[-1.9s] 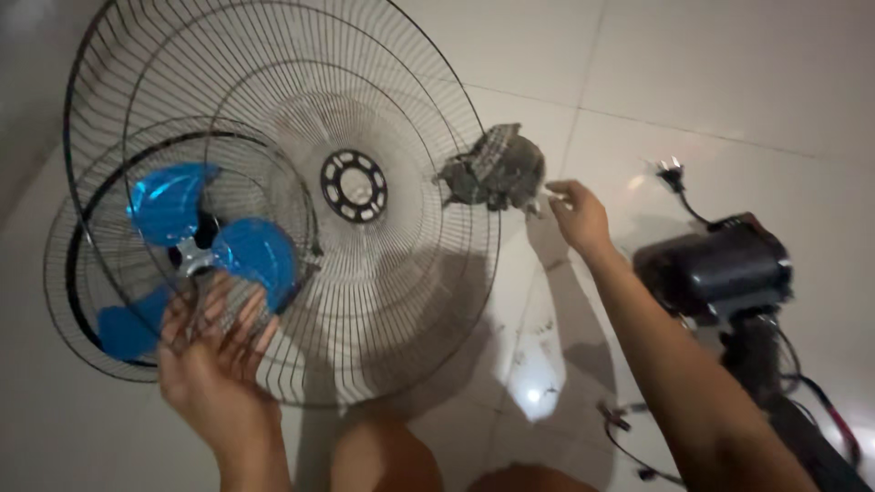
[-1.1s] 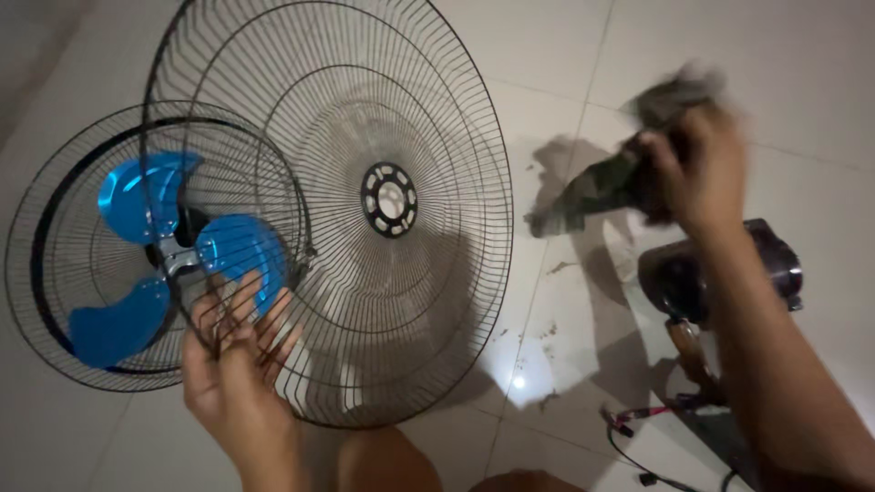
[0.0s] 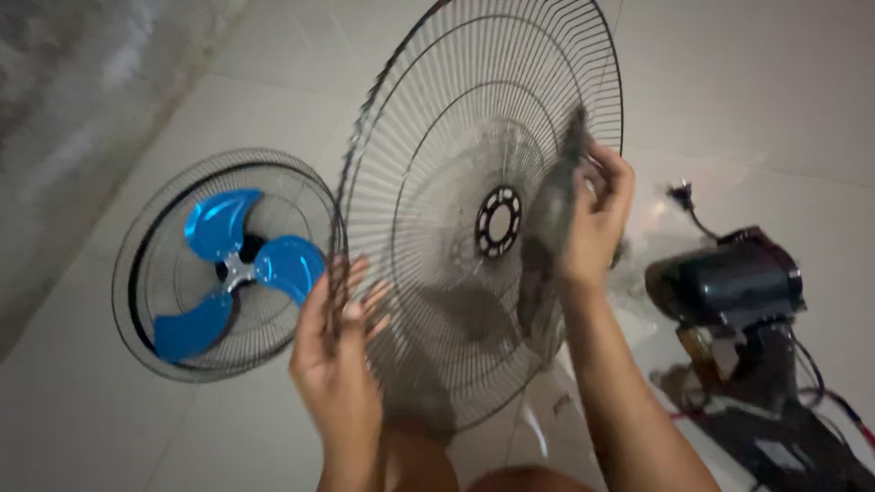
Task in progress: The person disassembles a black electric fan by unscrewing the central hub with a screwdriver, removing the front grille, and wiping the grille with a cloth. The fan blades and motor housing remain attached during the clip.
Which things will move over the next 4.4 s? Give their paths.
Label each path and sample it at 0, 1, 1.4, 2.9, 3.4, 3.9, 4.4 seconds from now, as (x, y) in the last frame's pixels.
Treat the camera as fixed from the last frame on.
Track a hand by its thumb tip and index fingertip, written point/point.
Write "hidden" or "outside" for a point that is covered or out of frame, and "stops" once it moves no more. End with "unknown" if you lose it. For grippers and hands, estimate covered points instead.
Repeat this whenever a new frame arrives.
black wire fan grille: (492, 219) (491, 245) (515, 248) (520, 234) (592, 214) (578, 207) (569, 209)
dark grey cloth: (554, 239) (554, 249) (454, 142) (523, 326) (513, 213) (554, 314) (533, 271)
left hand: (353, 302)/(335, 263) (369, 331)/(348, 279) (398, 303)/(379, 256) (393, 259)/(377, 219) (521, 150)/(510, 118) (486, 145)/(474, 121) (474, 159)/(455, 133)
right hand: (576, 176)/(596, 153) (559, 208)/(562, 192) (449, 170)/(458, 149) (504, 365)/(500, 348) (487, 233)/(521, 185) (573, 306)/(568, 290) (528, 290)/(536, 276)

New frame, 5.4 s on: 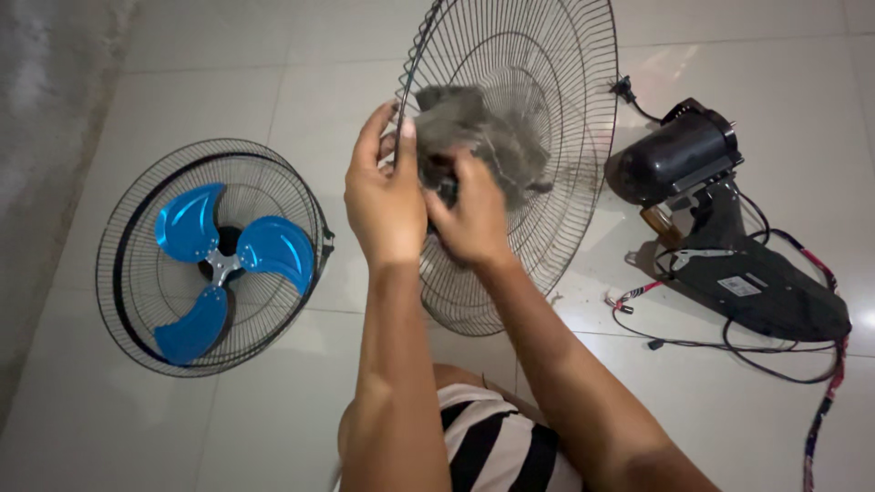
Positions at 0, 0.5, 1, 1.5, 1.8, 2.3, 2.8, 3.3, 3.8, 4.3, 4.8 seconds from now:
black wire fan grille: (511, 148) (500, 170) (500, 168) (537, 105) (539, 115) (505, 138) (561, 97) (544, 112) (540, 106) (537, 105) (545, 108)
dark grey cloth: (474, 144) (557, 171) (547, 218) (506, 97) (493, 126) (441, 189) (543, 108) (532, 182) (531, 186) (526, 134) (493, 2)
left hand: (406, 125)/(383, 104) (388, 143)/(373, 130) (391, 135)/(379, 127) (459, 142)/(428, 140) (500, 154)/(420, 74) (492, 32)/(436, 38) (468, 57)/(454, 19) (448, 99)/(432, 53) (444, 98)/(431, 50) (440, 104)/(426, 60) (437, 106)/(423, 55)
right hand: (437, 195)/(452, 164) (549, 168)/(560, 158) (542, 193)/(559, 189) (520, 82)/(524, 55) (495, 133)/(496, 102) (405, 235)/(441, 159) (559, 86)/(569, 51) (545, 137)/(555, 122) (543, 145)/(557, 130) (530, 117)/(544, 99) (501, 33)/(532, 4)

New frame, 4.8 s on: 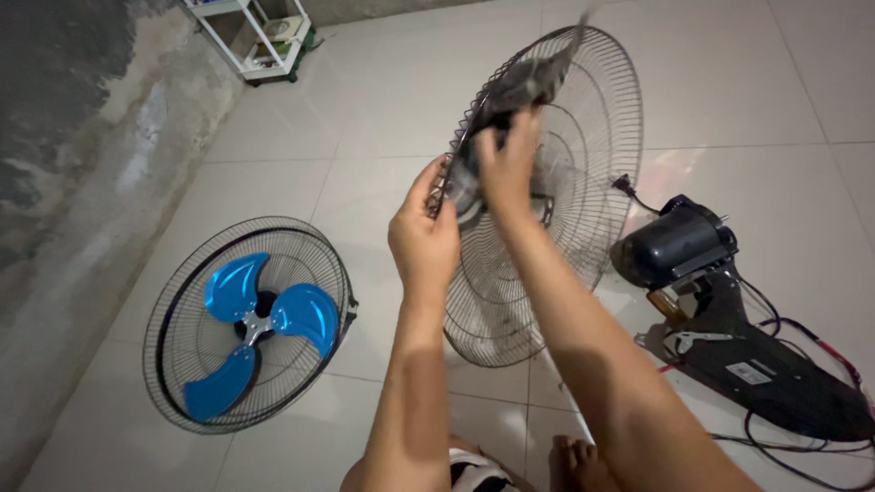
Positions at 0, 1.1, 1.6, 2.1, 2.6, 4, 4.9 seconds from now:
black wire fan grille: (539, 202) (527, 200) (528, 202) (530, 203) (515, 206) (533, 201) (568, 174)
dark grey cloth: (503, 116) (580, 215) (618, 188) (461, 276) (492, 304) (610, 217) (616, 170)
left hand: (450, 197)/(440, 159) (435, 195)/(436, 149) (432, 193)/(437, 147) (438, 188)/(438, 145) (432, 190)/(427, 150) (428, 212)/(430, 168) (559, 208)/(602, 188)
right hand: (509, 139)/(535, 118) (583, 174)/(601, 164) (602, 184)/(623, 160) (471, 264)/(478, 242) (500, 329)/(485, 315) (623, 191)/(648, 162) (617, 152)/(631, 115)

